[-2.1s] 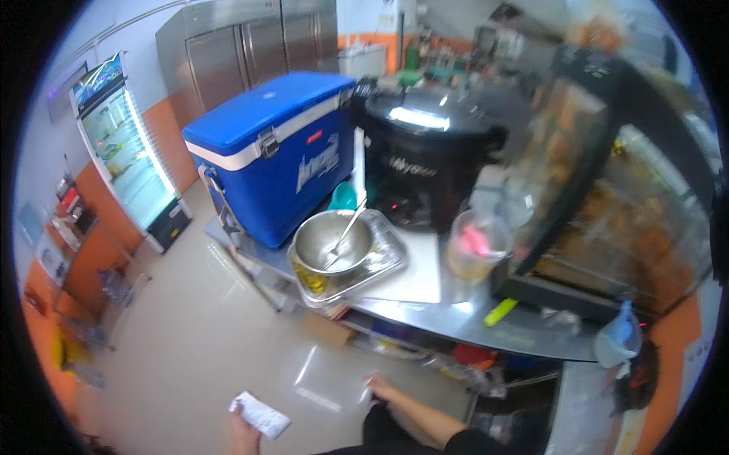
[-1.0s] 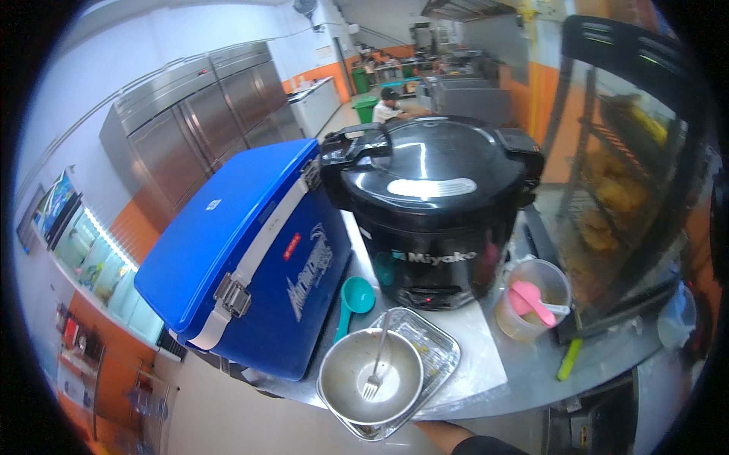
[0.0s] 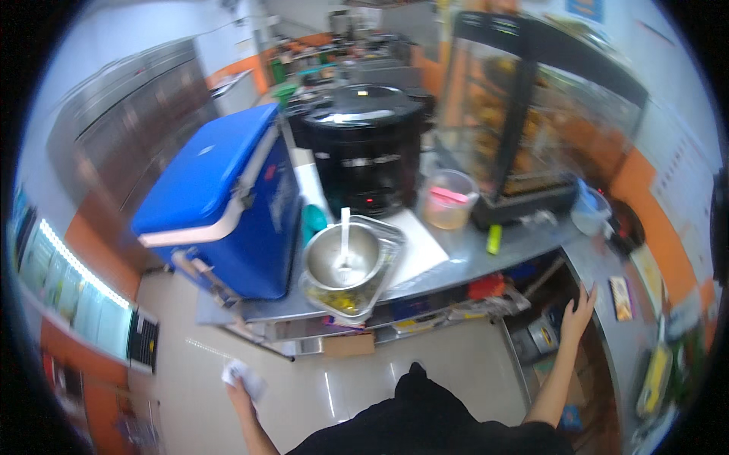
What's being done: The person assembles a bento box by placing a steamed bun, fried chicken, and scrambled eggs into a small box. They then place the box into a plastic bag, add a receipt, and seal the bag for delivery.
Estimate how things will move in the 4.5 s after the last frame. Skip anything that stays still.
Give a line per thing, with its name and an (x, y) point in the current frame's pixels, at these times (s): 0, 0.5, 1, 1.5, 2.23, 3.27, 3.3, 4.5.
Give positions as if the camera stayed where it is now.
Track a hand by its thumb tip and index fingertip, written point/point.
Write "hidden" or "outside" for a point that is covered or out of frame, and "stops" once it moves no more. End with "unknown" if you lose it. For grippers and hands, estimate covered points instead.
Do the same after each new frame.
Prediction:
white paper receipt: (243, 380) (159, 328) (140, 306) (104, 197) (100, 215) (99, 189) (100, 189) (558, 323)
blue cooler lid: (207, 168) (207, 168) (209, 183) (139, 150) (129, 174) (181, 155) (184, 156) hidden
white paper-wrapped bun: hidden hidden hidden (155, 161) (276, 173) (261, 50) (267, 54) (516, 423)
left hand: (239, 378)/(233, 369) (172, 345)/(167, 328) (159, 327)/(143, 310) (137, 208)/(114, 201) (128, 215)/(115, 218) (157, 231)/(144, 196) (158, 233)/(143, 197) (515, 326)/(534, 317)
right hand: (575, 303)/(585, 280) (343, 235)/(323, 220) (263, 198)/(250, 176) (135, 106)/(130, 92) (258, 184)/(272, 161) (246, 35)/(255, 30) (253, 40)/(262, 35) (542, 429)/(539, 407)

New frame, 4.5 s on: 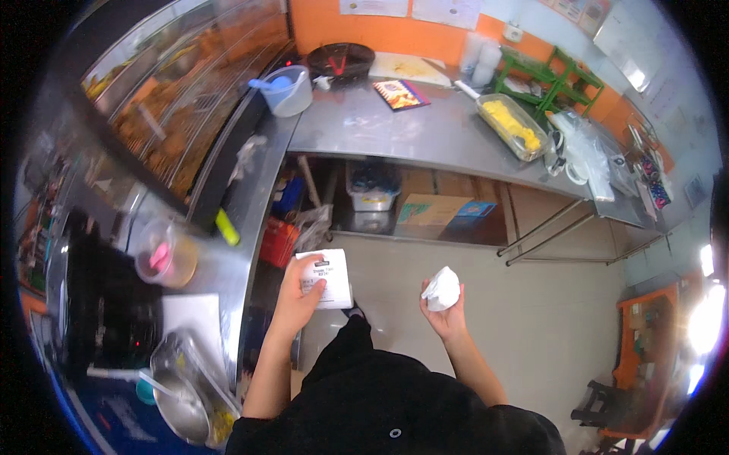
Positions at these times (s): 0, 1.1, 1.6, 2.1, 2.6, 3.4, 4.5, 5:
white paper receipt: (326, 279) (457, 128) (456, 127) (470, 131) (478, 126) stops
blue and red printed takeaway box: (400, 94) (400, 94) (400, 94) (400, 94) (403, 93) (436, 93) (430, 85) (406, 104)
white paper-wrapped bun: (441, 289) (465, 144) (474, 161) (463, 165) (477, 159) hidden (478, 112) (467, 135)
left hand: (317, 283)/(320, 258) (447, 135)/(448, 120) (451, 141)/(463, 133) (465, 144)/(474, 135) (415, 119)/(412, 101) (408, 90)/(415, 99) (413, 112)/(422, 105) (410, 142)/(410, 124)
right hand: (464, 282)/(437, 275) (484, 129)/(471, 128) (484, 143)/(478, 141) (471, 151)/(468, 148) (485, 145)/(484, 144) (439, 112)/(441, 84) (458, 103)/(459, 103) (463, 148)/(472, 131)

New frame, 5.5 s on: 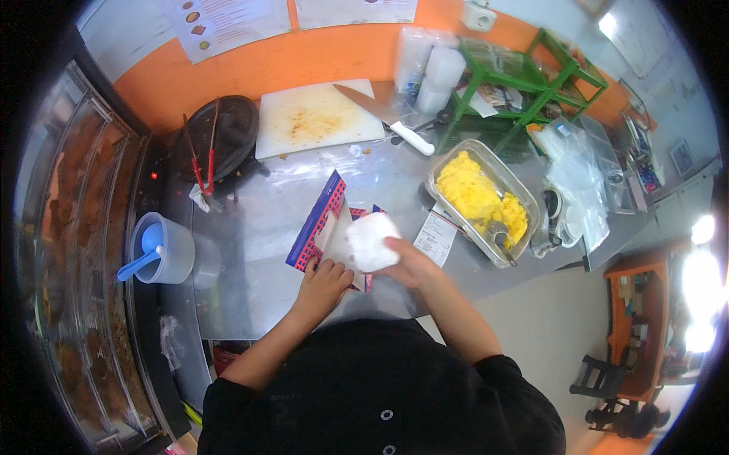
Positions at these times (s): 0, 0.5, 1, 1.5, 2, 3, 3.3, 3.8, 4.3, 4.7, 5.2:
white paper receipt: (434, 239) (434, 239) (432, 244) (402, 237) (392, 253) (383, 255) stops
white paper-wrapped bun: (371, 242) (338, 259) (332, 261) (326, 262) (317, 246) stops
left hand: (348, 290)/(347, 277) (333, 289)/(339, 278) (315, 303)/(316, 284) (341, 298)/(319, 289) (279, 288)/(264, 273) (267, 326)/(267, 318) (249, 318)/(243, 301) (262, 284)/(253, 265) (240, 251)/(234, 226) (214, 247)/(242, 215) (278, 267)/(270, 251)
right hand: (386, 239)/(364, 222) (344, 271)/(331, 247) (433, 237)/(431, 224) (400, 263)/(396, 245) (406, 256)/(403, 247) (306, 310)/(294, 289) (302, 276)/(295, 268) (291, 303)/(279, 292) (274, 271)/(271, 260) (261, 300)/(253, 294) (258, 317)/(255, 311)

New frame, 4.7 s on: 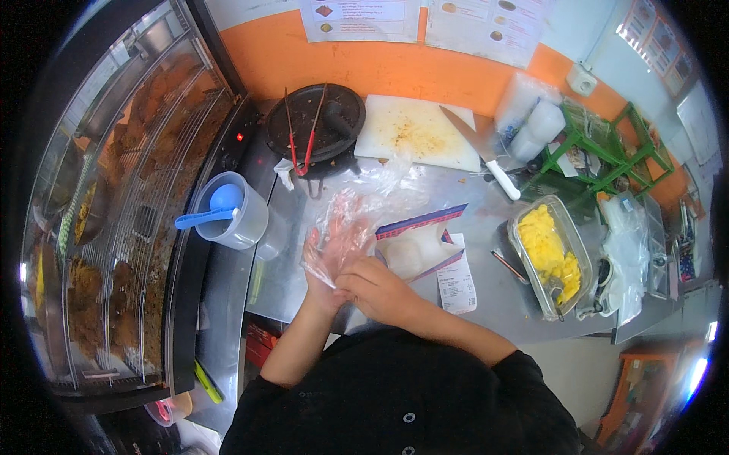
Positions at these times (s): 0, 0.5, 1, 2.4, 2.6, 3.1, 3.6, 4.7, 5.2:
sliding glass door of food warmer: (163, 136) (163, 136) (163, 136) (163, 136) (169, 113) (165, 149) (115, 243) (106, 232) (106, 232)
left hand: (310, 229)/(343, 207) (366, 267)/(361, 249) (291, 229)/(341, 203) (214, 79)/(229, 56) (223, 59)/(239, 42) (199, 94)/(203, 77) (150, 174)/(144, 154) (158, 100)/(144, 95) (155, 110)/(143, 115)
right hand: (345, 295)/(341, 287) (334, 310)/(336, 303) (345, 286)/(348, 270) (489, 233)/(492, 238) (513, 250)/(516, 259) (546, 280)/(546, 283) (527, 265)/(527, 275) (520, 272)/(526, 273) (519, 273)/(521, 274)

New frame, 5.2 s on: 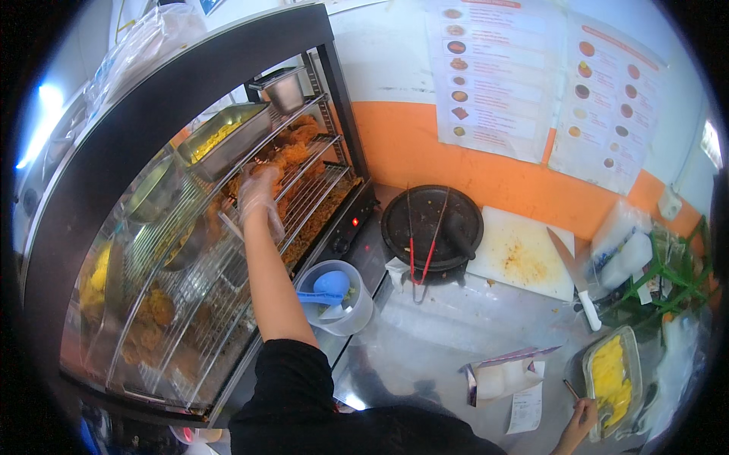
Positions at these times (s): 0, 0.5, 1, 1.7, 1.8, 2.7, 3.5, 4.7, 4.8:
blue and red printed takeaway box: (505, 377) (505, 377) (510, 356) (502, 359) (504, 361) (504, 368) stops
sliding glass door of food warmer: (194, 267) (194, 267) (194, 267) (194, 267) (194, 267) (271, 247) hidden hidden hidden
fried chicken piece: (267, 176) (373, 254) (535, 356) (527, 378) (515, 371) stops
left hand: (275, 170)/(258, 167) (362, 249)/(394, 237) (543, 374)/(543, 352) (522, 386)/(529, 370) (485, 400)/(501, 386) (338, 211)/(307, 180) (389, 348)/(369, 337) (415, 374)/(399, 358) (411, 380)/(395, 364)
right hand: (583, 403)/(584, 403) (561, 401)/(567, 396) (532, 366)/(534, 357) (536, 372)/(539, 359) (544, 380)/(550, 368) (517, 427)/(525, 413) (672, 363)/(673, 354) (666, 275)/(666, 271) (667, 278)/(668, 274)

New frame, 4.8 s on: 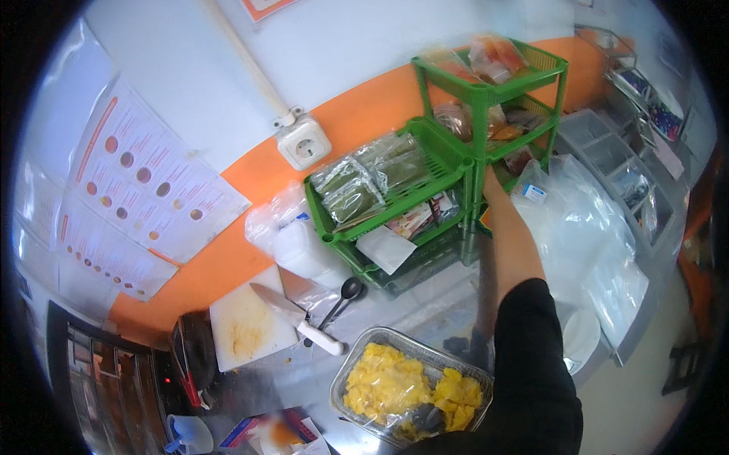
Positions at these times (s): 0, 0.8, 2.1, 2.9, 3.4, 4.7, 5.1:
sauce packets: hidden (362, 233) (261, 437) stops
metal serving scoop: (424, 420) (424, 420) (424, 420) (424, 420) (419, 412) (437, 379) (418, 400)
left hand: outside outside (270, 452)/(255, 439) (271, 451)/(265, 438) outside (377, 386)/(356, 352) (377, 385)/(355, 353)
right hand: (461, 164)/(461, 156) (379, 211)/(377, 207) (276, 427)/(266, 423) outside/(276, 451) (403, 437)/(403, 428) (445, 415)/(448, 409) (446, 424)/(445, 422)

